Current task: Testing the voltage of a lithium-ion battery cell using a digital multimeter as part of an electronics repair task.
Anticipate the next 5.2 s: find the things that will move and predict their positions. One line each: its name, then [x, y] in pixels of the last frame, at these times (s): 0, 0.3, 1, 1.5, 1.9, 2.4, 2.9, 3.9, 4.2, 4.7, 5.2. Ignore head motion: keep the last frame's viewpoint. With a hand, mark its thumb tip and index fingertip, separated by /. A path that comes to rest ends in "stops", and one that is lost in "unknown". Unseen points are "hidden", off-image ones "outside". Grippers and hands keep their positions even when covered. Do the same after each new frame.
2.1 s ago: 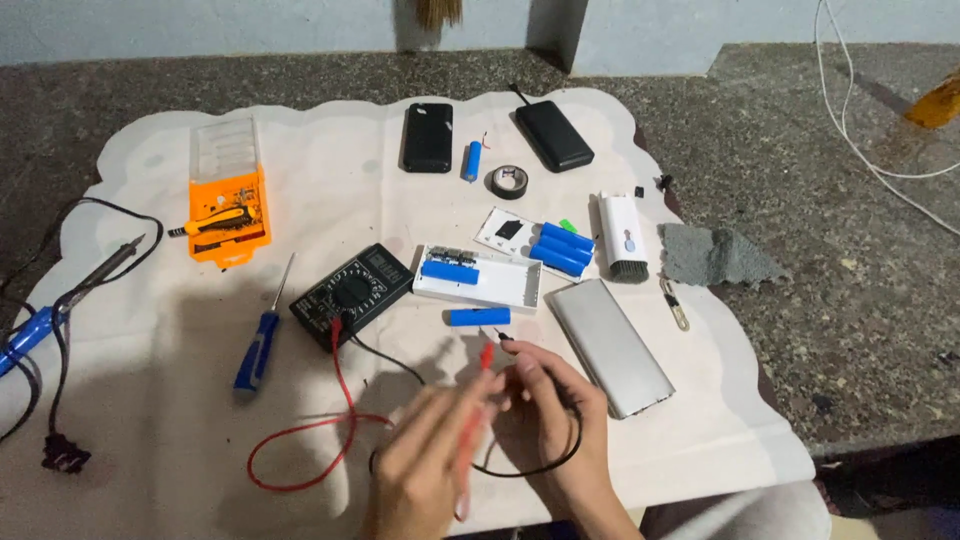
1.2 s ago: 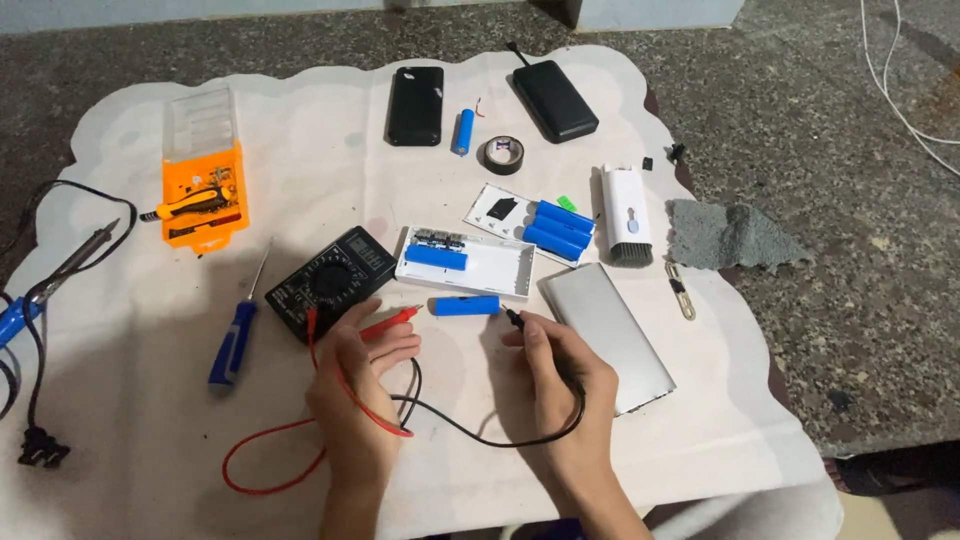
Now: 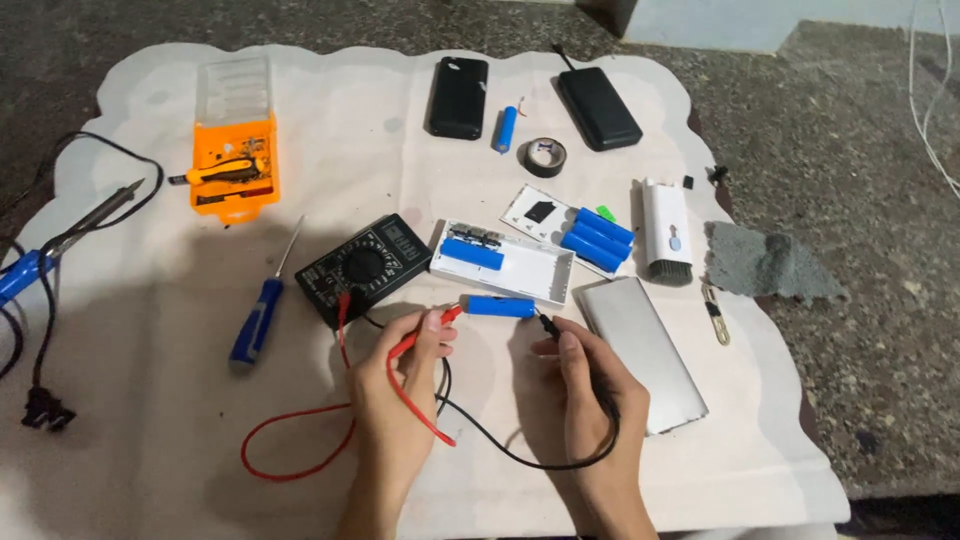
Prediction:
red multimeter probe: [426, 330] [424, 331] [414, 339] [423, 340] [422, 333] [432, 335] [436, 334] [437, 336] [449, 338] [440, 339] [439, 336]
black multimeter probe: [567, 345] [557, 345] [546, 349] [549, 353] [560, 353] stops
left hand: [432, 321]/[445, 316] [430, 324]/[444, 318] [416, 331]/[437, 325] [428, 331]/[440, 325] [432, 327]/[444, 320] [437, 326]/[449, 324] [441, 330]/[451, 324] [445, 333]/[452, 322] stops
right hand: [566, 336]/[544, 324] [559, 338]/[538, 329] [545, 342]/[528, 333] [551, 341]/[528, 333] [567, 342]/[539, 334] [568, 343]/[539, 333] [572, 347]/[542, 332] [566, 345]/[535, 339] [563, 346]/[533, 341] [562, 345]/[530, 340] [565, 347]/[538, 332]

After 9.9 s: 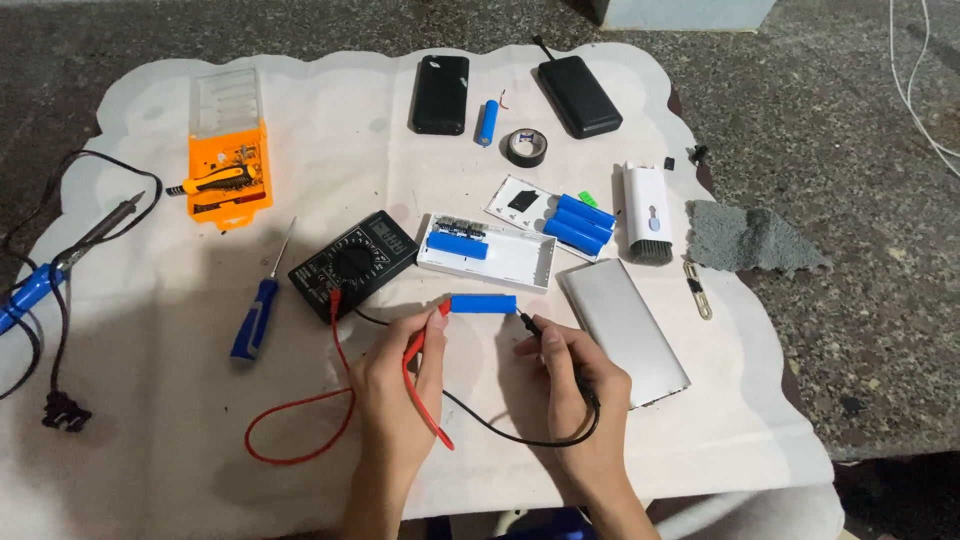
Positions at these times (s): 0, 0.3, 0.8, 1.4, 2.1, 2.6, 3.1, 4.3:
red multimeter probe: [427, 328] [431, 318] [425, 274] [420, 286] [414, 288] [431, 285] [440, 289] [440, 289]
black multimeter probe: [546, 341] [551, 334] [518, 292] [516, 299] [520, 289] [623, 247] [614, 217] [570, 199]
blue battery cell with torn wrapper: [483, 305] [487, 296] [462, 257] stops
left hand: [436, 323]/[439, 315] [443, 315]/[439, 304] [432, 271]/[424, 258] [424, 280]/[421, 269] [423, 279]/[425, 269] [440, 281]/[447, 274] [451, 282]/[458, 284] [454, 282]/[459, 274]
right hand: [550, 329]/[521, 333] [553, 327]/[523, 320] [517, 287]/[490, 288] [519, 289]/[497, 286] [520, 277]/[499, 275] [607, 238]/[592, 223] [584, 252]/[584, 220] [605, 248]/[558, 220]

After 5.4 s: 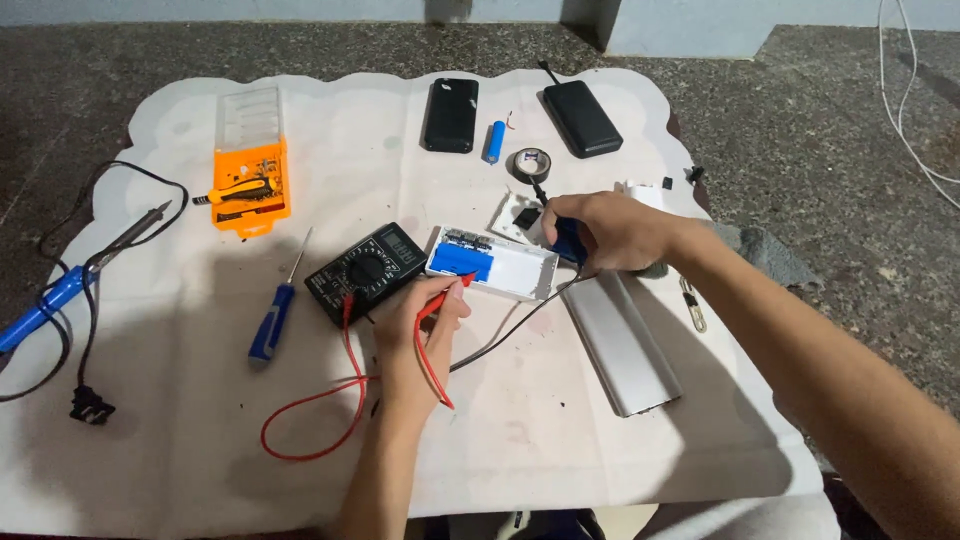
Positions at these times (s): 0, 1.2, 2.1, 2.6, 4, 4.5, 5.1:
red multimeter probe: [442, 299] [433, 360] [462, 365] stops
black multimeter probe: [549, 208] [589, 336] [585, 380] [584, 381] [578, 381] stops
blue battery cell: [567, 245] [524, 341] stops
left hand: [453, 290]/[462, 289] [453, 353]/[456, 354] [475, 366]/[477, 357] [476, 366]/[476, 356] [476, 362]/[476, 351] [468, 360]/[471, 351] [475, 366]/[477, 357]
right hand: [588, 280]/[557, 244] [556, 345]/[552, 326] [597, 387]/[576, 373] [596, 388]/[576, 373] [589, 390]/[571, 376] [592, 387]/[572, 374] [587, 394]/[567, 379]

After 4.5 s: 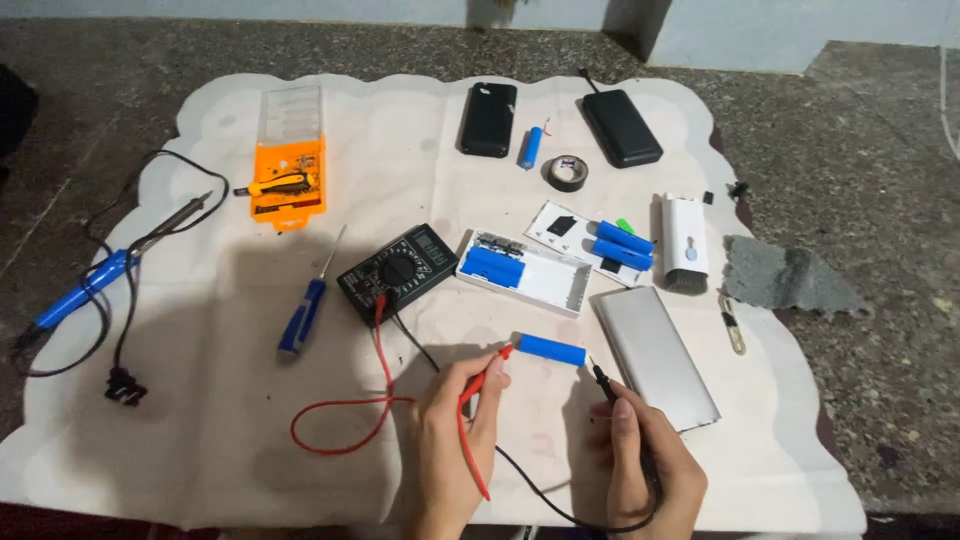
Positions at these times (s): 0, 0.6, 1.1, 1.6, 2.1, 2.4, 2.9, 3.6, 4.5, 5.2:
left hand: [496, 368]/[499, 359] [503, 375]/[505, 365] stops
right hand: [623, 405]/[602, 390] [618, 412]/[596, 395] [619, 410]/[598, 390] [616, 411]/[597, 393] [616, 411]/[597, 390] [617, 412]/[596, 393] [616, 415]/[595, 394] [616, 414]/[595, 394] [609, 416]/[592, 394] [595, 420]/[591, 396]

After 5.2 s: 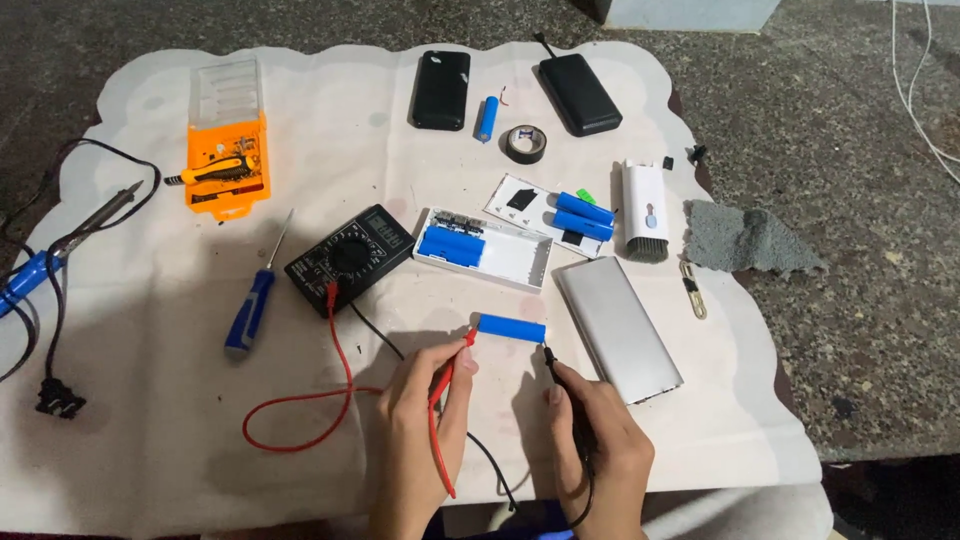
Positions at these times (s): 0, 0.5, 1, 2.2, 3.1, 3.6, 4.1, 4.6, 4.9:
black multimeter probe: [561, 381] [558, 384] [563, 383] [563, 383] [656, 457] [654, 457] [617, 474] [585, 447] [581, 445]
right hand: [558, 396]/[553, 372] [557, 397]/[552, 375] [564, 397]/[555, 370] [566, 399]/[555, 376] [655, 483]/[654, 450] [656, 478]/[653, 451] [625, 502]/[621, 468] [591, 461]/[580, 441] [590, 458]/[577, 438]

